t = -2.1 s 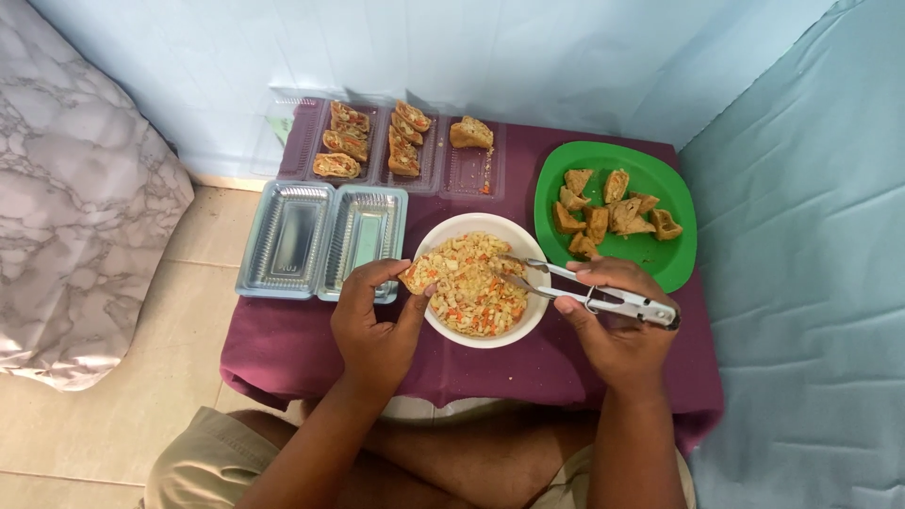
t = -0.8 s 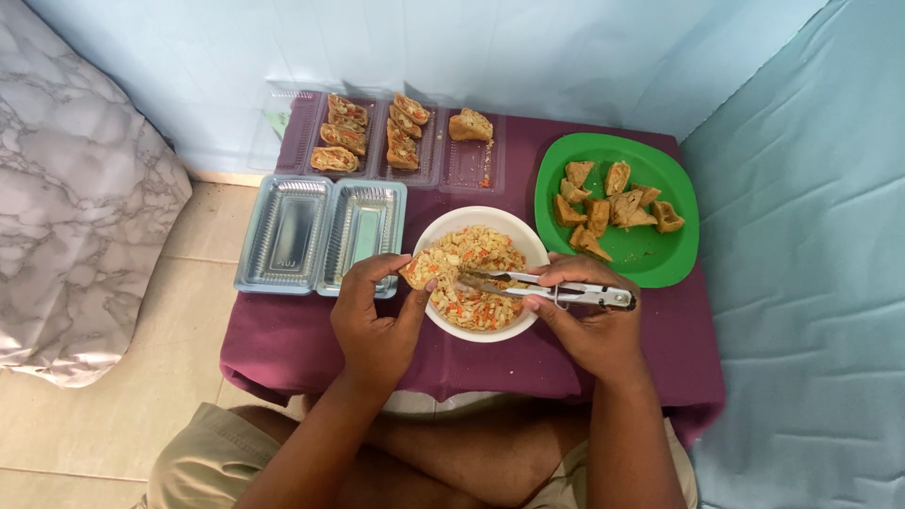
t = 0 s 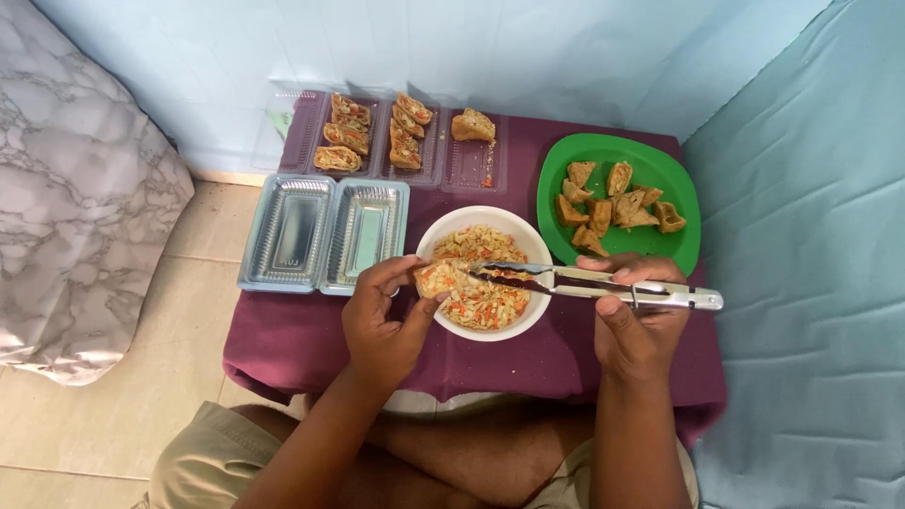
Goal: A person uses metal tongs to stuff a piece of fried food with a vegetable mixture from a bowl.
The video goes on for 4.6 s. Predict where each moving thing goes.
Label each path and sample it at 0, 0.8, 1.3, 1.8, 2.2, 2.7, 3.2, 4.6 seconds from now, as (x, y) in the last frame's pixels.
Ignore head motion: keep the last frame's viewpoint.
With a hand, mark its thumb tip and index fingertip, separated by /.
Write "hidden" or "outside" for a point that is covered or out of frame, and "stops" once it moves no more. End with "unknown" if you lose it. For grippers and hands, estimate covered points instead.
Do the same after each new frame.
metal tongs: (594, 284) (604, 282) (602, 282) (589, 289) (586, 293) (609, 291) (574, 283) (587, 309)
fried tofu pocket: (437, 279) (454, 248) (450, 261) (457, 265) (451, 266) (451, 266) (444, 263) (456, 272)
left hand: (446, 292)/(416, 261) (478, 299)/(442, 211) (478, 293)/(442, 222) (479, 290)/(450, 222) (462, 283)/(444, 230) (457, 286)/(440, 237) (451, 280)/(427, 241) (471, 288)/(441, 246)
right hand: (600, 295)/(626, 285) (619, 285)/(646, 285) (619, 288)/(645, 285) (593, 292)/(620, 291) (579, 306)/(617, 297) (600, 301)/(640, 293) (543, 297)/(567, 282) (560, 325)/(599, 312)

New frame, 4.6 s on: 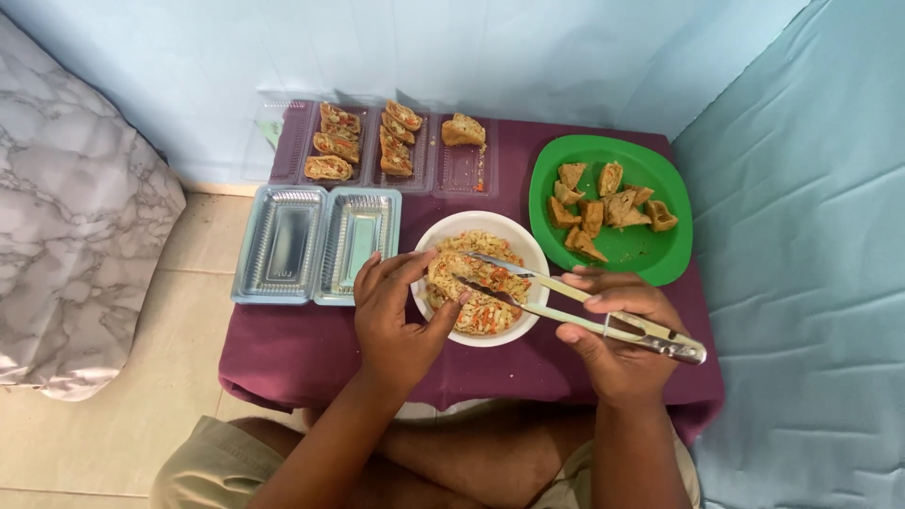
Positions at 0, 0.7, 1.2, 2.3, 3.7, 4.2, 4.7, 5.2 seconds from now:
metal tongs: (580, 310) (553, 350) (524, 354) (545, 300) (583, 278) (576, 321) (551, 333) (552, 327)
left hand: (464, 292)/(432, 250) (451, 299)/(428, 250) (450, 296)/(420, 251) (446, 286)/(414, 250) (469, 290)/(434, 245) (460, 290)/(428, 250) (453, 297)/(428, 252) (449, 297)/(428, 250)
right hand: (554, 327)/(592, 313) (522, 356)/(551, 358) (497, 362)/(508, 360) (525, 315)/(543, 291) (589, 289)/(629, 281) (545, 337)/(593, 327) (524, 353)/(564, 343) (529, 350)/(563, 339)

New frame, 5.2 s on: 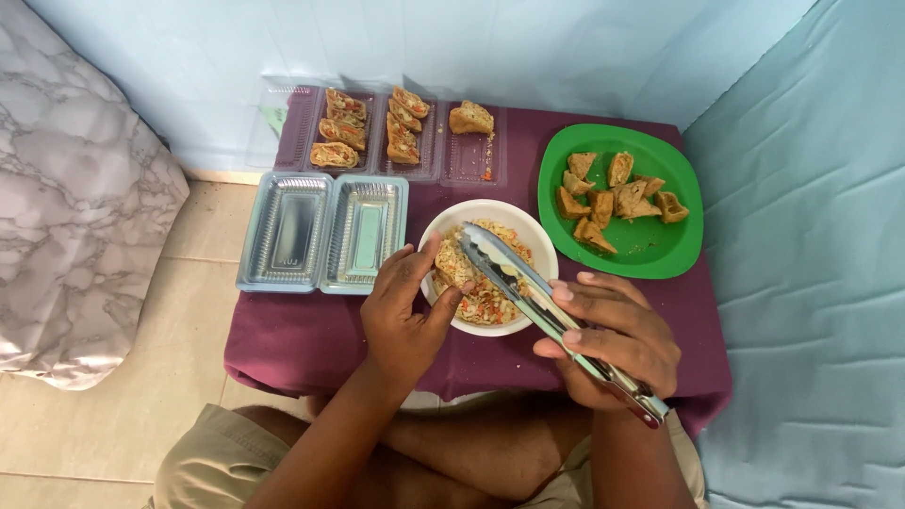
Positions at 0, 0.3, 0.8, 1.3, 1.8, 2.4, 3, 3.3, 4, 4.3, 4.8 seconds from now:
metal tongs: (560, 322) (554, 330) (544, 349) (517, 352) (512, 351) (497, 351) (498, 350) (499, 347) (500, 353) (498, 347) (497, 344)
left hand: (454, 290)/(434, 243) (460, 283)/(432, 234) (453, 288)/(430, 247) (459, 291)/(442, 260) (453, 288)/(457, 256) (458, 291)/(463, 267) (457, 289)/(465, 262) (463, 290)/(465, 262) (456, 289)/(460, 261) stops
right hand: (536, 345)/(572, 334) (529, 346)/(557, 345) (519, 350)/(548, 355) (492, 346)/(516, 348) (487, 343)/(506, 346) (475, 348)/(489, 350) (474, 348)/(487, 348) (477, 346)/(489, 346) (477, 350)/(493, 351) (476, 344)/(492, 342) (474, 342)/(488, 343)

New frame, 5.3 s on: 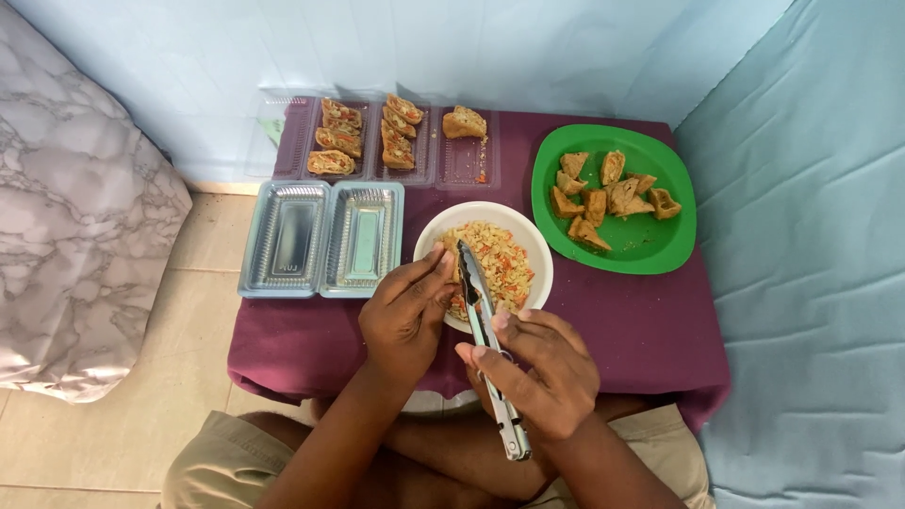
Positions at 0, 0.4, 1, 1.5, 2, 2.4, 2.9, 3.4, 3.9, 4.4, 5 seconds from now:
metal tongs: (488, 348) (529, 328) (608, 291) (565, 310) (517, 330) (591, 317) (590, 296) (572, 284) (535, 282) (604, 266) (583, 271)
left hand: (450, 287)/(449, 261) (460, 290)/(439, 262) (457, 283)/(427, 249) (452, 280)/(423, 254) (450, 285)/(423, 257) (452, 277)/(423, 255) (445, 276)/(423, 258) (441, 272)/(413, 254) (436, 271)/(410, 254) (454, 275)/(422, 252) (463, 280)/(432, 251)
right hand: (467, 344)/(479, 348) (506, 325)/(530, 328) (593, 295)/(629, 295) (528, 317)/(566, 311) (491, 335)/(518, 331) (564, 325)/(595, 318) (572, 305)/(605, 303) (543, 292)/(566, 272) (507, 298)/(524, 274) (580, 271)/(615, 264) (576, 286)/(604, 259)

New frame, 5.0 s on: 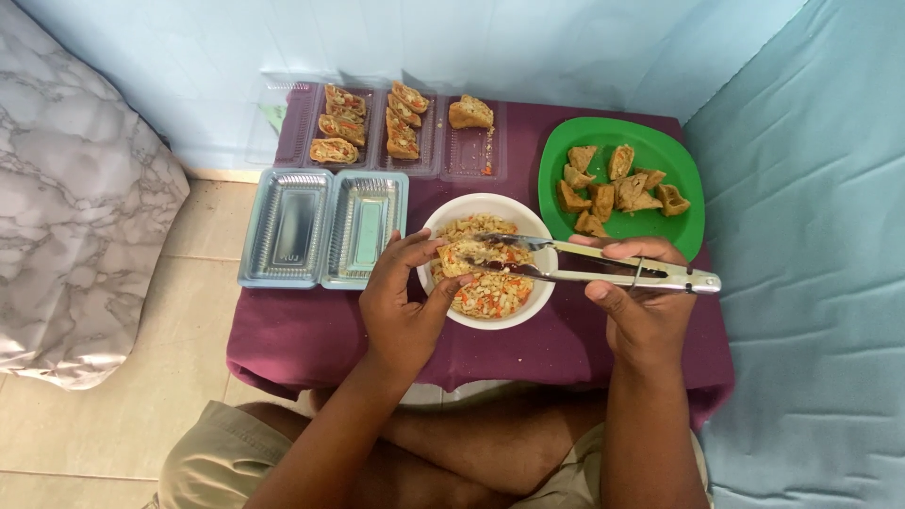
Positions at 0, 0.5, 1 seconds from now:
metal tongs: (591, 266) (626, 290) (542, 328)
right hand: (584, 281)/(612, 254) (600, 298)/(640, 287) (509, 322)/(536, 326)

